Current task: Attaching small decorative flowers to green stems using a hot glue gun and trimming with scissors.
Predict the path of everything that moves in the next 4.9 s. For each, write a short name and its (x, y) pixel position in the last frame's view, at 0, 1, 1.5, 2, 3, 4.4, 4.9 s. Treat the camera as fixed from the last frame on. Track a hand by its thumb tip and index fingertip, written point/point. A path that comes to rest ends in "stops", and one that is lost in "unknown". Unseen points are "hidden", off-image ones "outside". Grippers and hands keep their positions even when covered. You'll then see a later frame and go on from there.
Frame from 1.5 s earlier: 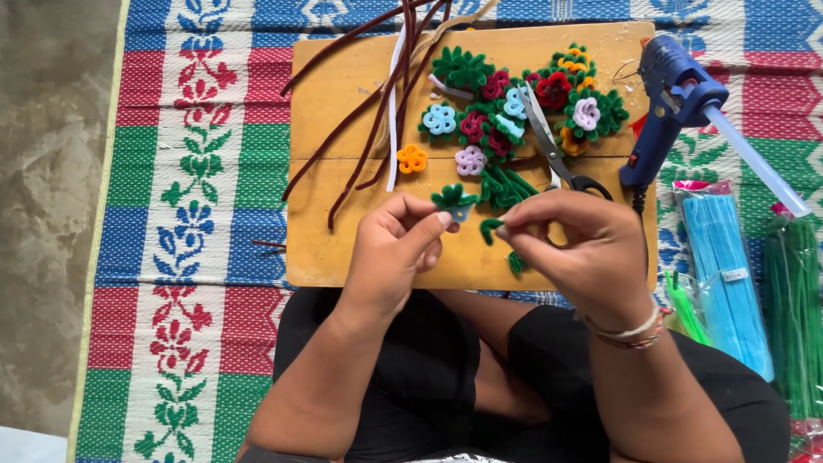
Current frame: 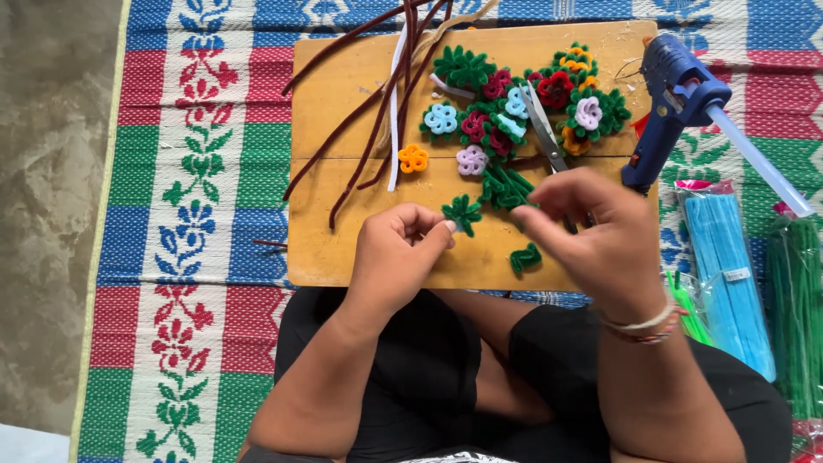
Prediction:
blue hot glue gun: (675, 94) (675, 94) (685, 92) (742, 100) (578, 218) stops
small bent green pipe-cleaner piece: (519, 260) (520, 260) (520, 260) (501, 246) (464, 220) stops
left hand: (451, 229)/(451, 231) (517, 271)/(533, 250) (511, 272)/(503, 268) (477, 232)/(475, 221) (453, 228)/(456, 212) stops
right hand: (521, 214)/(531, 202) (643, 171)/(688, 176) (633, 129)/(660, 125) (694, 149)/(691, 129) (567, 261)/(562, 244) (567, 259)/(563, 242) (569, 259)/(565, 238)

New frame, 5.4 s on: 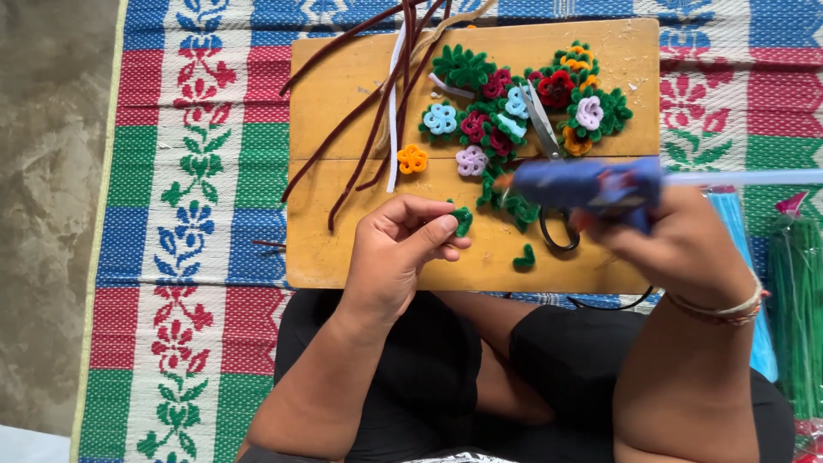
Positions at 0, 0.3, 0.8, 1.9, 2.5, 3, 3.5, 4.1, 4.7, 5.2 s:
blue hot glue gun: (598, 189) (715, 89) (674, 92) (682, 95) stops
light blue pipe-cleaner flower with green leaves: (454, 212) (454, 212) (454, 212) (465, 223) (456, 225) (467, 228) (479, 240) (478, 237) (470, 241) (470, 239)
small bent green pipe-cleaner piece: (462, 220) (446, 207) hidden hidden hidden (488, 222) (487, 237) hidden hidden hidden
left hand: (448, 228)/(447, 212) (439, 219)/(438, 204) (423, 211)/(421, 211) (440, 225)/(460, 196) (429, 232)/(427, 207) (450, 243)/(446, 233) (455, 247)/(463, 239) (459, 245)/(461, 237) (452, 247)/(453, 221) (464, 253)/(465, 233)
right hand: (603, 236)/(584, 216) (675, 132)/(671, 127) (624, 141)/(656, 141) (535, 237)/(537, 232) (552, 233)/(554, 230) (507, 232)/(506, 230) (509, 239)/(498, 241) (503, 239)/(495, 224) (497, 245)/(486, 225) (481, 252)/(474, 232)

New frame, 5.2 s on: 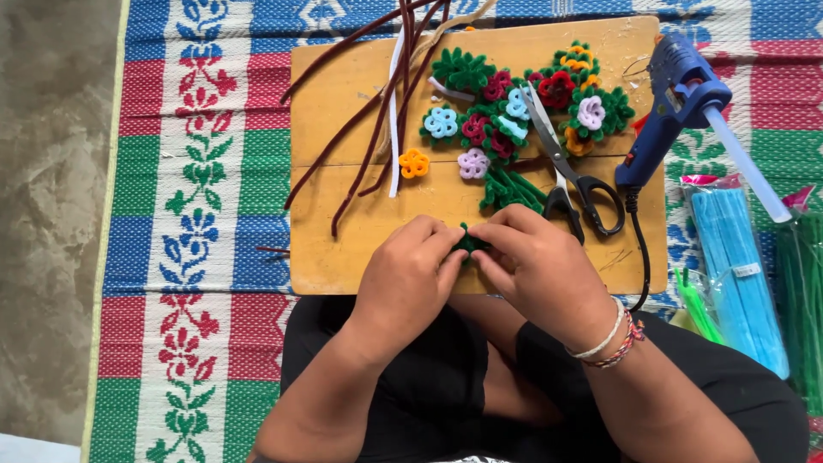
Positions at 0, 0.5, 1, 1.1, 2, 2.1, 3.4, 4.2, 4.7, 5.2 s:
right hand: (481, 253)/(473, 233) (494, 253)/(479, 226) (493, 247)/(474, 225) (494, 247)/(475, 224) (492, 251)/(475, 223) (491, 253)/(474, 222) (483, 245)/(475, 201) (484, 249)/(468, 182) (485, 252)/(468, 188) (485, 252)/(477, 183)

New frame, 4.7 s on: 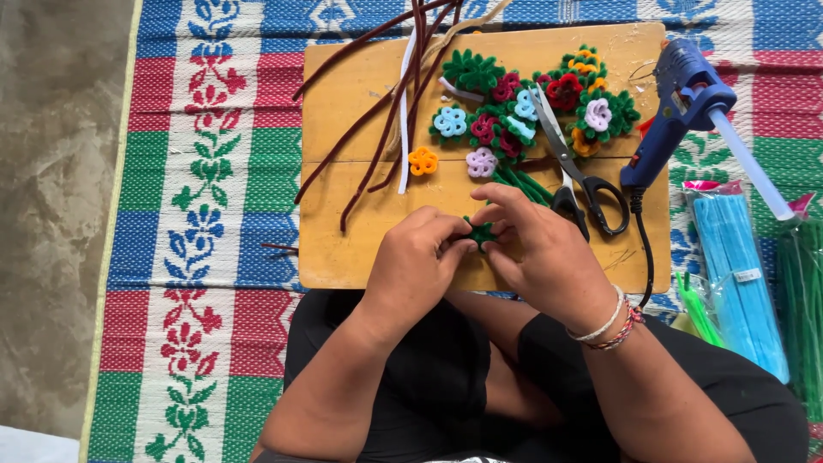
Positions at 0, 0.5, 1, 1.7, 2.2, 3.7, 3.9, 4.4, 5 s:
light blue pipe-cleaner flower with green leaves: (480, 233) (484, 234) (480, 229) (478, 218) (474, 229) (470, 214) (467, 215) (465, 203) (457, 198)
left hand: (470, 244)/(467, 233) (476, 240)/(473, 230) (472, 237)/(485, 224) (468, 232)/(482, 230) (464, 219)/(467, 231) (451, 214)/(453, 221) (451, 211)/(456, 211) (452, 207)/(450, 209) (449, 192)/(445, 197)
right hand: (491, 250)/(475, 186) (491, 250)/(484, 182) (492, 245)/(502, 160) (504, 236)/(516, 152) (506, 240)/(511, 155) (521, 271)/(504, 210) (522, 278)/(508, 216) (536, 316)/(523, 253) (479, 360)/(472, 319)

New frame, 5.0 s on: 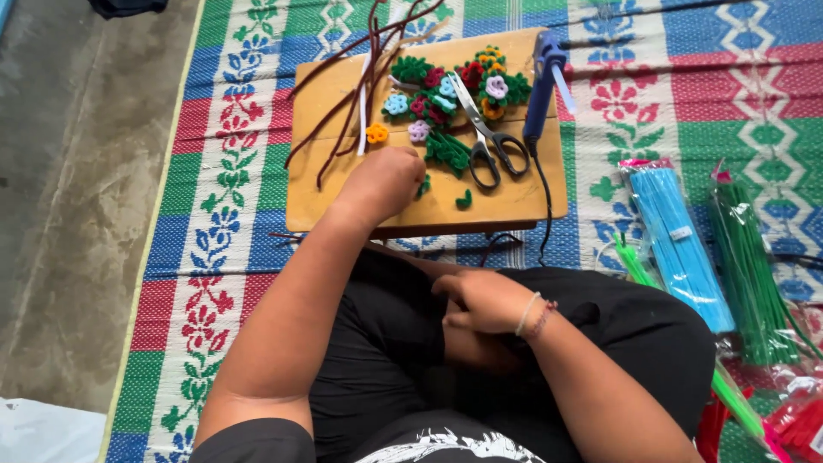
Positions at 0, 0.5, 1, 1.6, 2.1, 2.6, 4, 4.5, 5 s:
light blue pipe-cleaner flower with green leaves: (423, 185) (425, 184) (426, 183) (427, 183) (428, 181) (434, 181) (435, 180) (445, 181) (443, 183)
left hand: (416, 180)/(414, 184) (417, 180)/(416, 184) (417, 178)/(417, 184) (415, 173)/(413, 181) (413, 170)/(414, 179) (417, 168)/(422, 175) (421, 186)/(429, 176) (435, 189)/(438, 180) (436, 197)/(438, 182)
right hand: (445, 323)/(441, 293) (447, 306)/(446, 282) (429, 272)/(425, 251) (430, 275)/(427, 255) (435, 277)/(435, 262) (437, 211)/(424, 210) (449, 187)/(441, 170) stops

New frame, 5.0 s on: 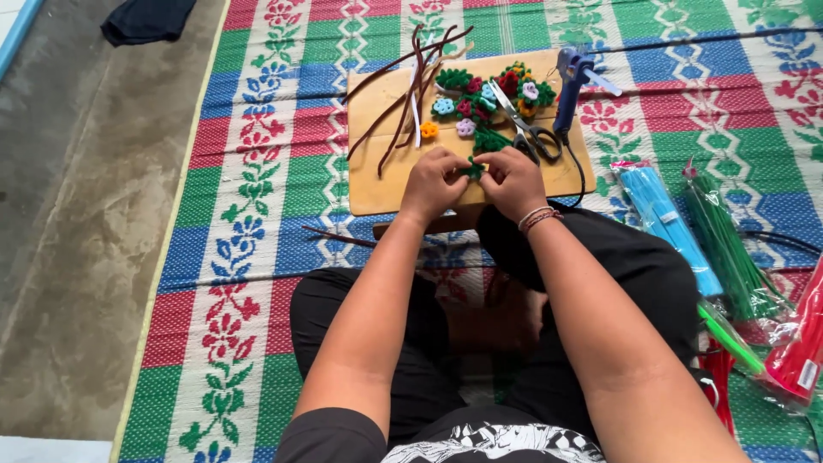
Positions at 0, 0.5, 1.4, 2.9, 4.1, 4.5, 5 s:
light blue pipe-cleaner flower with green leaves: (475, 168) (475, 167) (472, 163) (454, 155) stops
left hand: (469, 181)/(471, 167) (470, 174)/(469, 168) (466, 159)/(465, 154) (446, 147)/(449, 154) (442, 159)/(446, 136) (450, 152)/(449, 131) (454, 154)/(451, 137)
right hand: (483, 177)/(475, 162) (482, 178)/(475, 162) (472, 171)/(472, 159) (459, 158)/(452, 149) stops

